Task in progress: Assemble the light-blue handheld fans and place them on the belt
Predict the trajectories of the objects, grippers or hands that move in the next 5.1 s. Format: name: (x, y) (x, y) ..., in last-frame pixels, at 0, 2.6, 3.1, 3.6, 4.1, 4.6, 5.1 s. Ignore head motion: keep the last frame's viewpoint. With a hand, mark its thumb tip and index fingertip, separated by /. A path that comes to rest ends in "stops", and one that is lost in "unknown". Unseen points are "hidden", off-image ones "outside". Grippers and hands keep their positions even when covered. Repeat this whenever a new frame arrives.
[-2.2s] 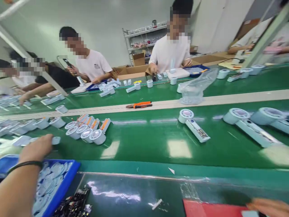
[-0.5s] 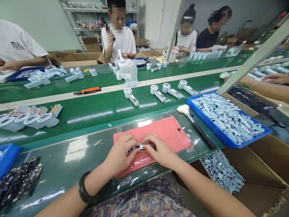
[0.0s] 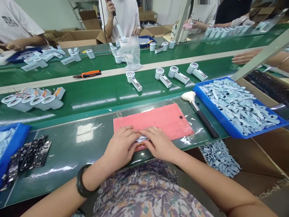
light-blue handheld fan: (140, 140) (131, 83) stops
light-blue handheld fan: hidden hidden (6, 103) (135, 127) (136, 127) (141, 131) (136, 126)
light-blue fan handle cover: hidden hidden hidden (156, 120) (147, 122) (156, 117) (144, 121)

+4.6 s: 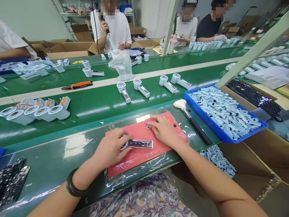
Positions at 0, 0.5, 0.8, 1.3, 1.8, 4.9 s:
light-blue handheld fan: (135, 144) (131, 139) (132, 140) (135, 148) (131, 144) (133, 92)
light-blue fan handle cover: (151, 127) (138, 134) (136, 138) (139, 145) (137, 145) hidden
left hand: (129, 145)/(131, 140) (131, 142)/(132, 133) (130, 139)/(133, 139) (133, 151)/(136, 145) (132, 152)/(136, 146) outside
right hand: (151, 127)/(146, 125) (141, 136)/(139, 134) (137, 138)/(135, 138) (139, 151)/(132, 140) (138, 150)/(133, 143) unknown

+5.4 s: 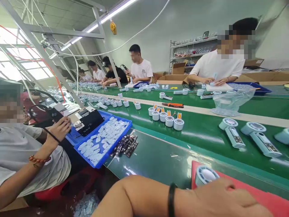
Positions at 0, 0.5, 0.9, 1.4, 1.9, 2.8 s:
light-blue handheld fan: (214, 183) outside outside outside outside (244, 132)
left hand: outside outside/(239, 214) (249, 215)/(255, 206) (255, 216)/outside outside (245, 123)/(236, 129)

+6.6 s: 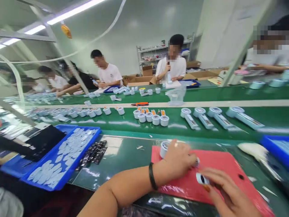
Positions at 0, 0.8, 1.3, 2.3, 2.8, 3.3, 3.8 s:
light-blue handheld fan: (176, 154) (175, 155) (181, 171) (174, 163) (170, 158) (174, 155) (174, 154)
light-blue fan handle cover: (203, 179) (181, 155) (183, 170) (179, 163) (178, 160) (179, 156) (178, 154)
left hand: (191, 160)/(190, 156) (175, 153)/(177, 154) (181, 175)/(179, 168) (174, 163)/(178, 162) (171, 152)/(174, 153) (173, 158)/(180, 157) (172, 156)/(179, 156)
right hand: (203, 182)/(197, 175) (183, 154)/(178, 153) (184, 172)/(178, 163) (181, 167)/(172, 157) (181, 160)/(172, 152) (180, 154)/(171, 154) (179, 151)/(170, 150)

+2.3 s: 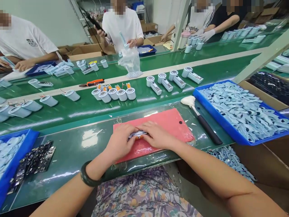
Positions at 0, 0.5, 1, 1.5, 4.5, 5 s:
light-blue handheld fan: (137, 134) (133, 131) (136, 128) (136, 126) (171, 80) (171, 80)
light-blue fan handle cover: (140, 133) (137, 131) (138, 128) (138, 126) hidden hidden
left hand: (135, 135)/(138, 133) (128, 127)/(133, 126) (132, 131)/(138, 128) (132, 130)/(137, 128) unknown
right hand: (141, 135)/(134, 130) (140, 129)/(133, 126) (139, 125)/(133, 128) (138, 123)/(131, 125) (211, 98)/(216, 97) (169, 107)/(166, 106)

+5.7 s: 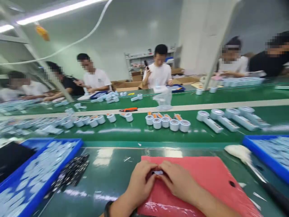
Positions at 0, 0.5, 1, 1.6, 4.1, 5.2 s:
light-blue handheld fan: (111, 118) (111, 118) (111, 118) (111, 118) (111, 118) (136, 116)
left hand: (154, 174)/(158, 169) (155, 180)/(159, 172) (156, 180)/(160, 174) (156, 181)/(159, 174) (160, 183)/(160, 174) (134, 121)/(131, 116)

